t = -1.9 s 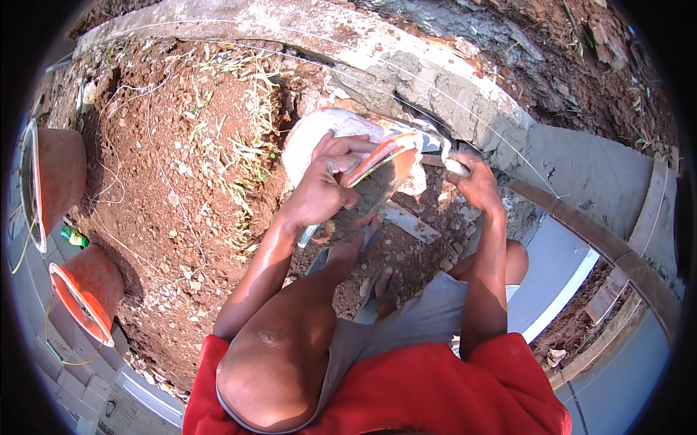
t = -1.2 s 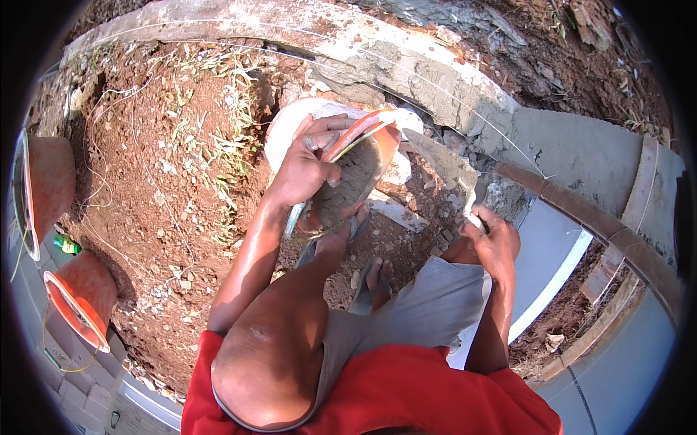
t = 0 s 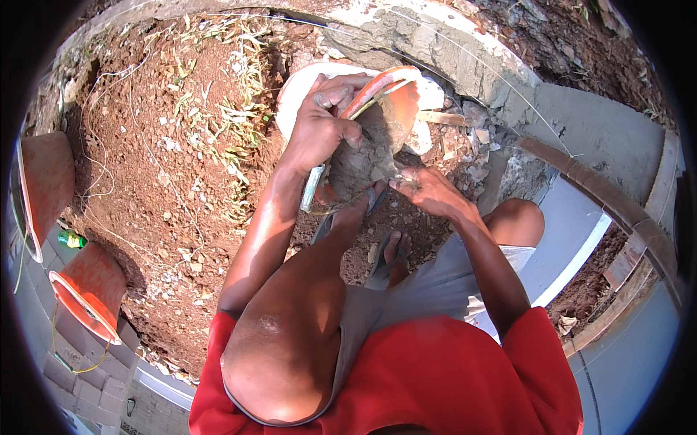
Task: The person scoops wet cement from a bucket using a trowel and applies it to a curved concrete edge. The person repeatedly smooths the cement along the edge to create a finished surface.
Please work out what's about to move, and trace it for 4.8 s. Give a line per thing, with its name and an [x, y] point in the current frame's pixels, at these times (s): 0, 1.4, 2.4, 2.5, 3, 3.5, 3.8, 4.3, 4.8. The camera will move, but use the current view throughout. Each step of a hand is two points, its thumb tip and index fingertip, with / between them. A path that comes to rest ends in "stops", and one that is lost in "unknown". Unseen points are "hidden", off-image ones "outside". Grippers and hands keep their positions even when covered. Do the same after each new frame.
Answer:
metal trowel with pale handle: [379, 169] [336, 49] [395, 164] [388, 161] [386, 164] [359, 182] [425, 149] [454, 130] [423, 50]
left hand: [361, 138]/[346, 126] [371, 174]/[383, 155] [349, 161]/[372, 121] [353, 162]/[381, 123] [357, 164]/[378, 121] [336, 153]/[347, 108] [336, 155]/[344, 104] [339, 153]/[348, 104] [340, 153]/[350, 115]
right hand: [396, 184]/[404, 176] [367, 61]/[377, 63] [406, 196]/[412, 190] [402, 188]/[406, 192] [414, 176]/[425, 175] [372, 191]/[383, 201] [455, 183]/[458, 174] [497, 176]/[492, 169] [449, 80]/[448, 83]

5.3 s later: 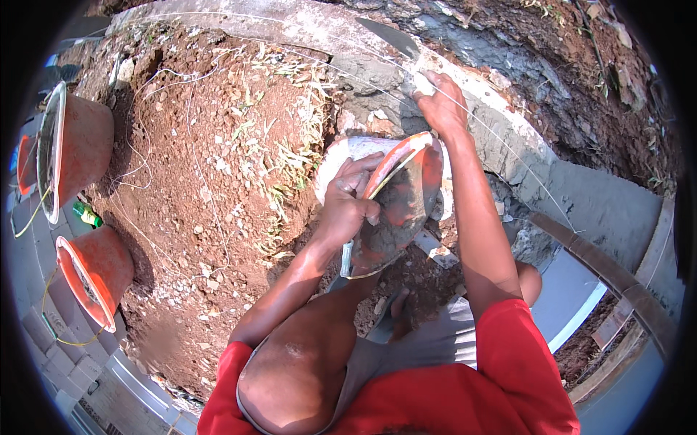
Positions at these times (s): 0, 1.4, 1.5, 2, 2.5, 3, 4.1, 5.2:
orange cement bucket with white-stained sides: [381, 198] [387, 201] [391, 199] [388, 198] [396, 191] [392, 193] [392, 199] [397, 198]
metal trowel with pale handle: [403, 52] [419, 215] [400, 218] [394, 221] [384, 232] [496, 187] [415, 196] [402, 213]
left hand: [376, 214]/[388, 168] [381, 218]/[404, 184] [383, 217]/[408, 183] [382, 216]/[382, 206] [375, 201]/[390, 159] [377, 198]/[390, 152] [392, 213]/[413, 179] [382, 220]/[405, 181]
right hand: [415, 94]/[425, 77] [425, 252]/[429, 247] [415, 244]/[418, 248] [405, 232]/[415, 233] [402, 244]/[404, 256] [518, 228]/[512, 228] [429, 217]/[437, 209] [401, 253]/[407, 250]

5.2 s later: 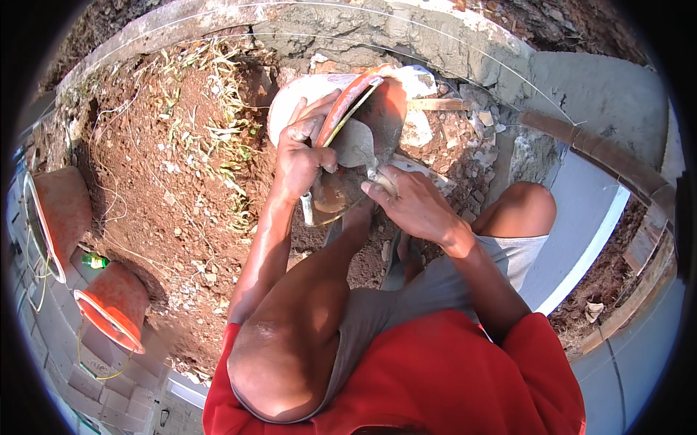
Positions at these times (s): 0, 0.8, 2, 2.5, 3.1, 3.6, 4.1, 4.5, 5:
orange cement bucket with white-stained sides: [341, 136] [321, 137] [335, 134] [335, 131] [344, 150] [343, 137] [335, 163] [344, 146] [342, 128]
metal trowel with pale handle: [359, 150] [361, 182] outside [378, 28] [416, 70] [450, 116] [353, 153] [365, 157] [357, 163]
left hand: [333, 164]/[344, 115] [343, 160]/[331, 148] [322, 148]/[317, 98] [317, 144]/[311, 96] [303, 138]/[300, 102] [316, 143]/[315, 99] [316, 151]/[318, 98] [324, 155]/[331, 113] [329, 160]/[333, 107]
right hand: [368, 193]/[380, 188] [371, 186]/[379, 187] [400, 42]/[414, 22] [395, 41]/[418, 67] [438, 46]/[438, 48] [480, 141]/[482, 150] [364, 180]/[373, 173] [385, 166]/[399, 173] [370, 175]/[383, 183]

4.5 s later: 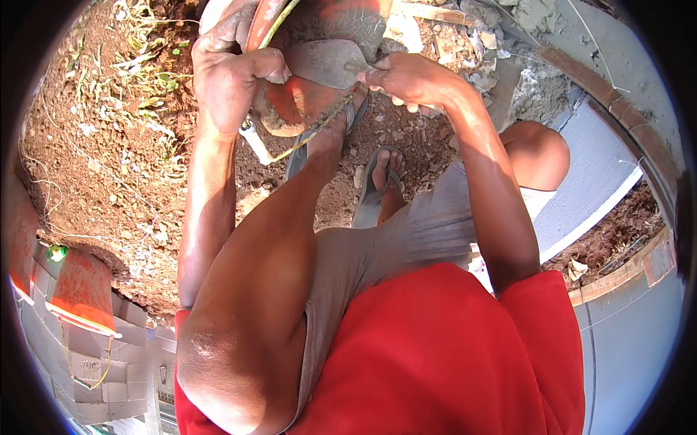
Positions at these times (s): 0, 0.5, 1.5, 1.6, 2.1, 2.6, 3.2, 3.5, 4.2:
orange cement bucket with white-stained sides: [305, 49] [302, 24] [303, 24] [303, 22] [305, 24] [299, 33] [285, 64] [291, 57] [293, 51]
metal trowel with pale handle: [335, 65] [324, 74] outside outside [463, 15] [473, 55] [461, 61] stops
left hand: [276, 63]/[285, 6] [283, 70]/outside [248, 60]/[252, 11] [250, 60]/[253, 9] [247, 63]/[247, 14] [197, 104]/[193, 37] [192, 135]/[179, 74] [202, 129]/[195, 67] [205, 117]/[201, 58]
right hand: [364, 76]/[381, 85] [341, 88]/[358, 97] [484, 1]/[476, 9] [459, 1]/[449, 10] [468, 55]/[481, 46] [462, 83]/[477, 86] [377, 9]/outside outside outside

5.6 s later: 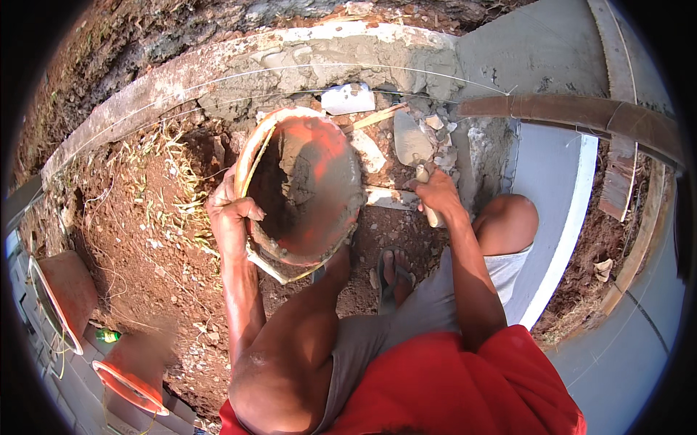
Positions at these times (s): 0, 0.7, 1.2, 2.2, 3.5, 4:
orange cement bucket with white-stained sides: [298, 185] [299, 179] [286, 186] [292, 180] [314, 177] [295, 175]
metal trowel with pale handle: [415, 147] [325, 209] [343, 196] [385, 133] [377, 134] [338, 143]
left hand: [255, 206]/[253, 173] [278, 209]/[280, 167] [251, 218]/[234, 181] [255, 211]/[238, 174] [273, 211]/[275, 165] [251, 204]/[253, 165]
right hand: [414, 183]/[426, 177] [349, 221]/[355, 215] [393, 197]/[401, 206] [405, 157]/[414, 154] [402, 177]/[406, 165] [346, 173]/[353, 160]

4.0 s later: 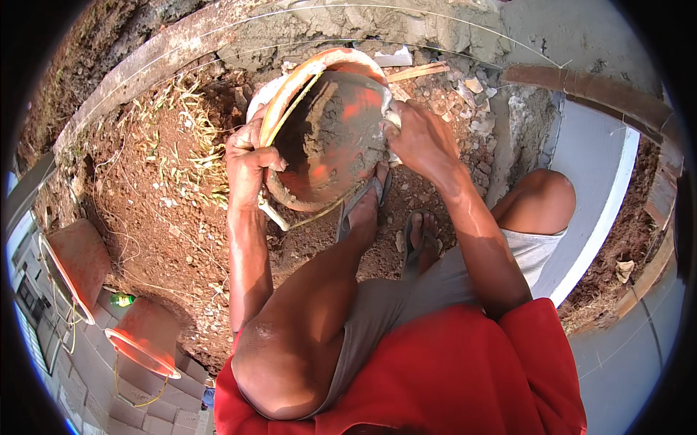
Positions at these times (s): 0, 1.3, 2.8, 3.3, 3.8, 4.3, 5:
orange cement bucket with white-stained sides: [323, 128] [327, 133] [329, 127] [314, 145] [309, 148] [313, 146] [315, 121]
metal trowel with pale handle: [372, 96] [336, 160] [337, 155] [349, 42] [247, 21] [265, 28] [348, 88]
left hand: [274, 158]/[278, 117] [297, 171]/[284, 159] [284, 183]/[277, 151] [272, 197]/[266, 154] [277, 196]/[263, 152] [277, 193]/[264, 146] [275, 160]/[262, 156]
right hand: [380, 129]/[387, 116] [353, 178]/[359, 165] [361, 176]/[374, 183] [388, 78]/[391, 80] [278, 39]/[283, 25] [280, 34]/[303, 36] [369, 124]/[371, 109]

